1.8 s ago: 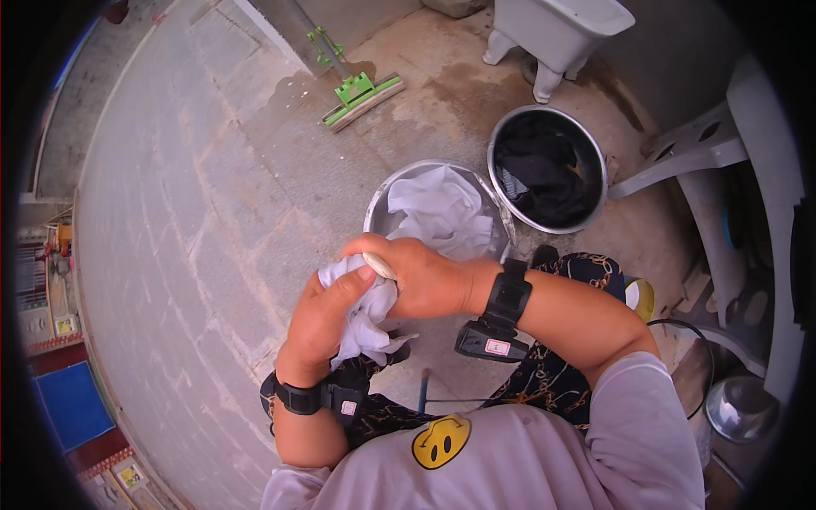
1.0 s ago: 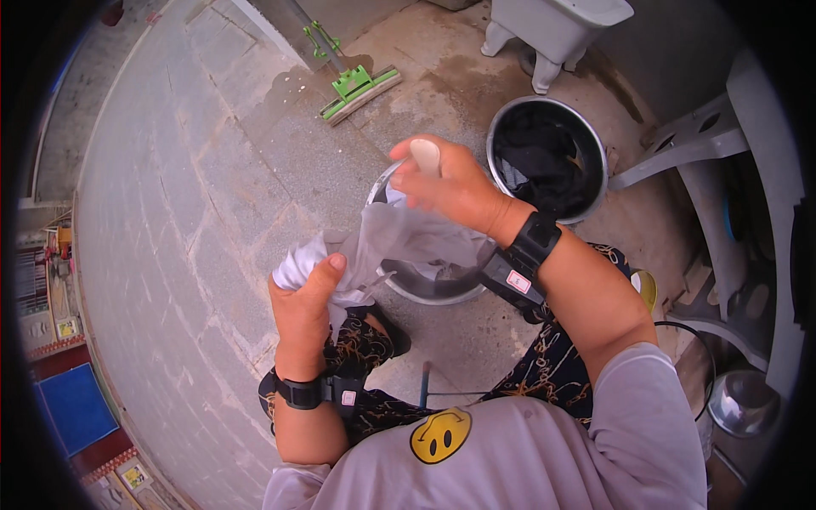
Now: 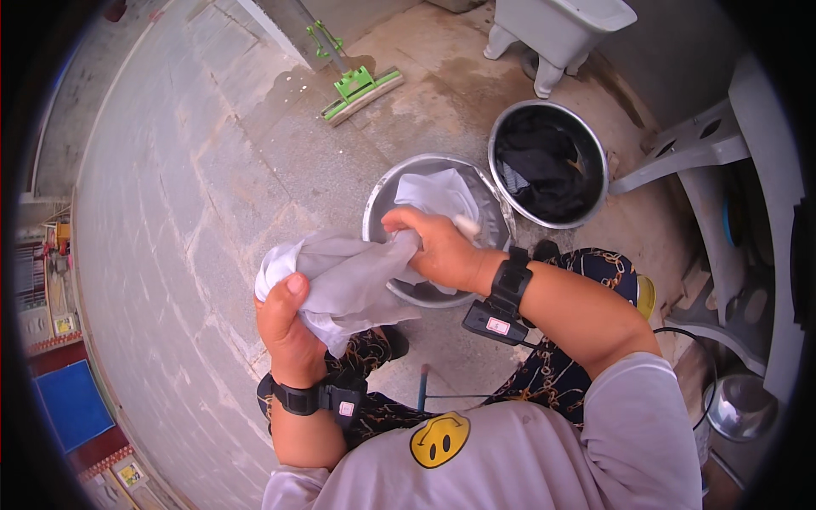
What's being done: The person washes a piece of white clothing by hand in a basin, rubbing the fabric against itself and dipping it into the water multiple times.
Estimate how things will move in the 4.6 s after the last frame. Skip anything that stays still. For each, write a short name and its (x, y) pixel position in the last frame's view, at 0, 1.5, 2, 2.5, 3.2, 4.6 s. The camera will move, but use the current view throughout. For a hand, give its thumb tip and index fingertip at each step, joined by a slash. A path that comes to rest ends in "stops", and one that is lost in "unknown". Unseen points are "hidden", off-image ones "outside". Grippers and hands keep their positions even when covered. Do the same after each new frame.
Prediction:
white garment: (357, 274) (358, 204) (367, 206) (375, 221) (376, 218) (362, 205)
small white soap bar: (467, 226) hidden hidden (418, 185) (390, 172) (395, 219)
left hand: (295, 282)/(312, 240) (280, 243)/(301, 235) (285, 245)/(300, 238) (339, 239)/(340, 232) (376, 196)/(411, 163) (349, 221)/(383, 218)
right hand: (394, 256)/(388, 231) (478, 228)/(472, 218) (474, 242)/(473, 238) (421, 198)/(407, 186) (377, 183)/(387, 161) (375, 242)/(376, 235)

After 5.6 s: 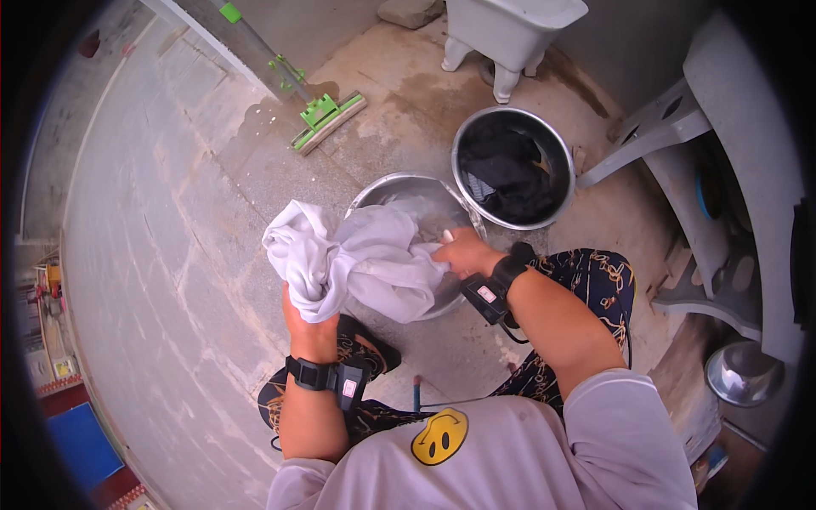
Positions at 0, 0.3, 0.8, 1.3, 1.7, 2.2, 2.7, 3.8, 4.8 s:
white garment: (363, 255) (382, 247) (392, 238) (403, 243) (399, 240) (388, 242) (372, 228) (376, 228) (390, 247)
small white soap bar: (447, 237) (462, 192) (439, 179) (510, 162) (498, 165) (467, 161) (398, 189) (389, 269) (459, 248)
left hand: (297, 261)/(305, 241) (325, 257)/(309, 236) (369, 245)/(372, 233) (329, 259)/(326, 256) (306, 257)/(308, 252) (300, 247)/(303, 232) (413, 261)/(406, 227) (335, 235)/(358, 207) (348, 248)/(352, 235)
right hand: (432, 256)/(440, 256) (441, 217)/(444, 206) (417, 205)/(408, 190) (488, 173)/(487, 164) (499, 161)/(500, 148) (457, 168)/(459, 162) (376, 202)/(375, 198) (379, 280)/(399, 262) (444, 251)/(449, 253)

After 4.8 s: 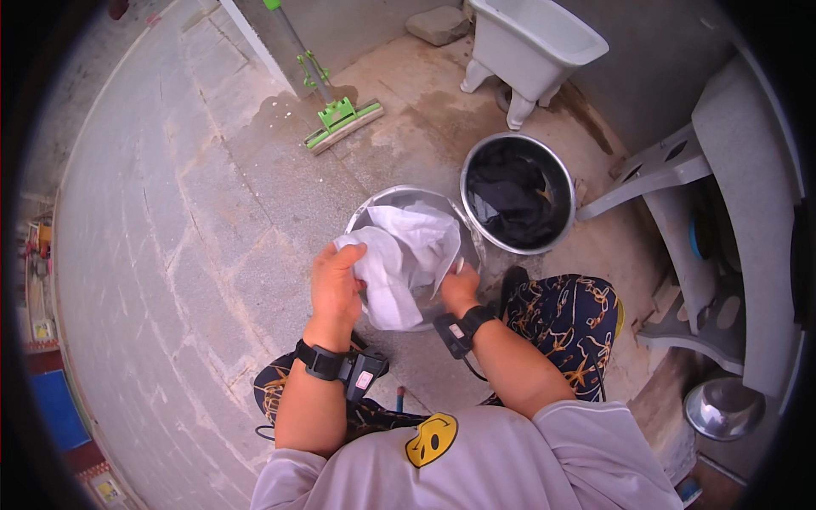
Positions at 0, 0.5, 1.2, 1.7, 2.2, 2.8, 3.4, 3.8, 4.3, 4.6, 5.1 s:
white garment: (398, 255) (389, 253) (413, 221) (390, 238) (392, 229) (373, 248) (366, 257) (374, 243) stops
small white soap bar: (459, 265) (505, 207) (500, 214) (496, 220) stops
left hand: (358, 251)/(362, 240) (335, 256)/(338, 242) (392, 245)/(400, 230) (415, 246)/(421, 227) (372, 247)/(383, 235) (399, 247)/(401, 230) (408, 243)/(410, 225) (371, 226)/(394, 212) (410, 244)/(413, 229) (404, 242)/(408, 225) (416, 262)/(418, 244)
right hand: (443, 267)/(446, 269) (509, 199)/(499, 214) (432, 203)/(428, 184) (407, 225)/(405, 225) (374, 269)/(354, 254) (387, 249)/(375, 243) (398, 236)/(388, 234) (390, 242)/(388, 224) (396, 223)/(401, 223) (390, 224)/(399, 225) (387, 223)/(395, 226)

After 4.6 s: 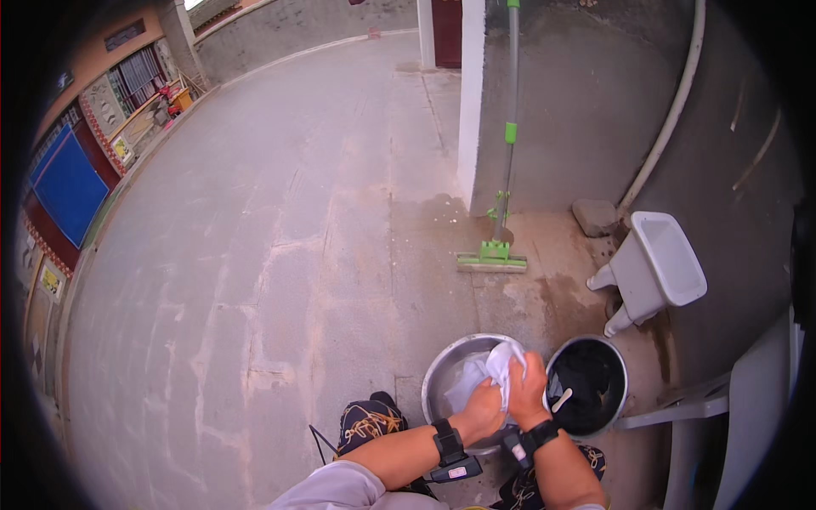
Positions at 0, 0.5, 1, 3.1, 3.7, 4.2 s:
white garment: (491, 370) (488, 374) (490, 372) (502, 379) (502, 382) (510, 379)
left hand: (505, 381)/(513, 371) (503, 399)/(510, 388) (485, 382)/(494, 377) (485, 365)/(488, 354) (475, 357)/(489, 350) (479, 356)/(499, 354)
right hand: (510, 366)/(514, 370) (507, 364)/(510, 369) (483, 386)/(487, 388) (522, 364)/(512, 357) (525, 368)/(513, 360) (540, 356)/(531, 351)

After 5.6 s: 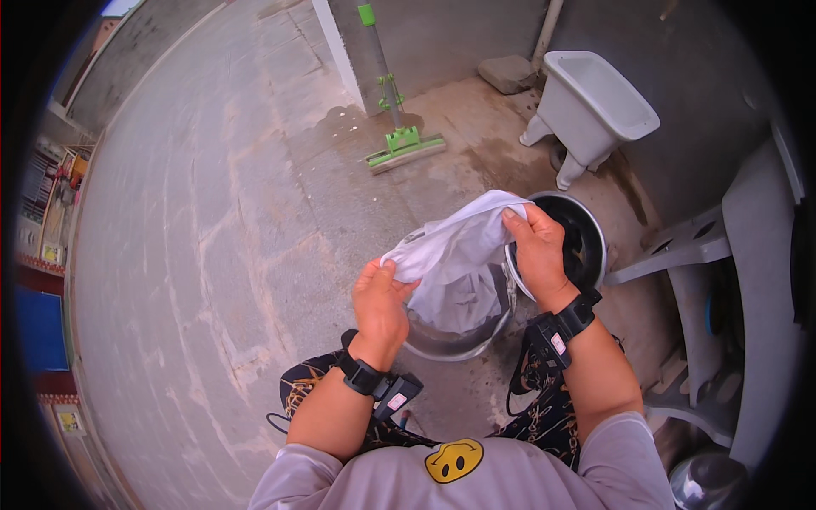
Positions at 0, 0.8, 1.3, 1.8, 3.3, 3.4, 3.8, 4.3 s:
white garment: (456, 258) (477, 251) (459, 257) (464, 258) (446, 289) (448, 287) (457, 261) (448, 317)
left hand: (390, 262)/(399, 256) (470, 289)/(454, 261) (408, 250)/(421, 231) (447, 292)/(439, 278) (438, 274)/(439, 260) (430, 267)/(433, 256) (444, 284)/(444, 271) (442, 285)/(449, 275)
right hand: (508, 211)/(496, 210) (525, 202)/(511, 198) (511, 209)/(503, 207) (419, 276)/(424, 267) (452, 238)/(447, 238) (449, 239)/(443, 241) (420, 291)/(421, 281) (435, 264)/(432, 257)

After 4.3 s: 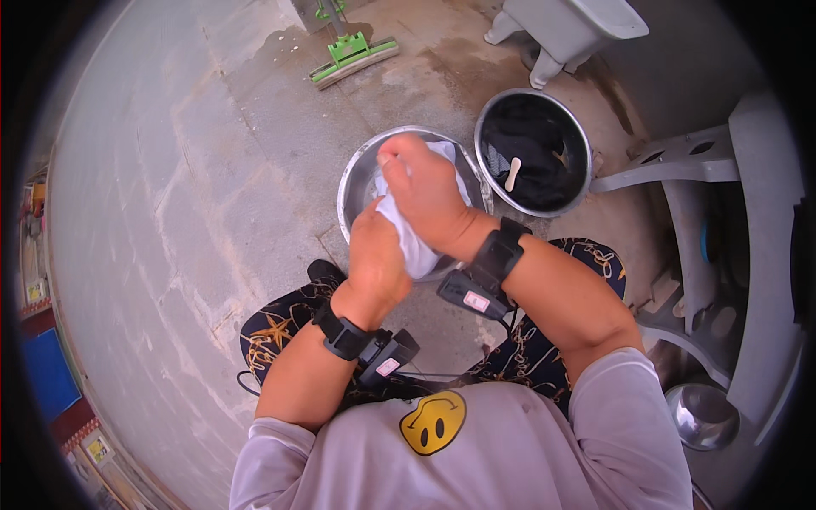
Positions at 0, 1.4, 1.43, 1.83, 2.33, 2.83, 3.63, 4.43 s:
white garment: (411, 236) (409, 203) (409, 199) (409, 192) (413, 156) (391, 195) (420, 203) (400, 187)
left hand: (398, 196)/(406, 183) (377, 181)/(393, 176) (356, 175)/(379, 173) (355, 180)/(354, 172) (403, 202)/(410, 176) (389, 200)/(393, 176) (356, 179)/(382, 174) (417, 220)/(414, 195)
right hand: (385, 170)/(380, 163) (434, 137)/(425, 134) (449, 129)/(437, 131) (445, 137)/(435, 136) (384, 184)/(387, 178) (383, 149)/(393, 158) (411, 145)/(411, 133) (371, 183)/(377, 182)

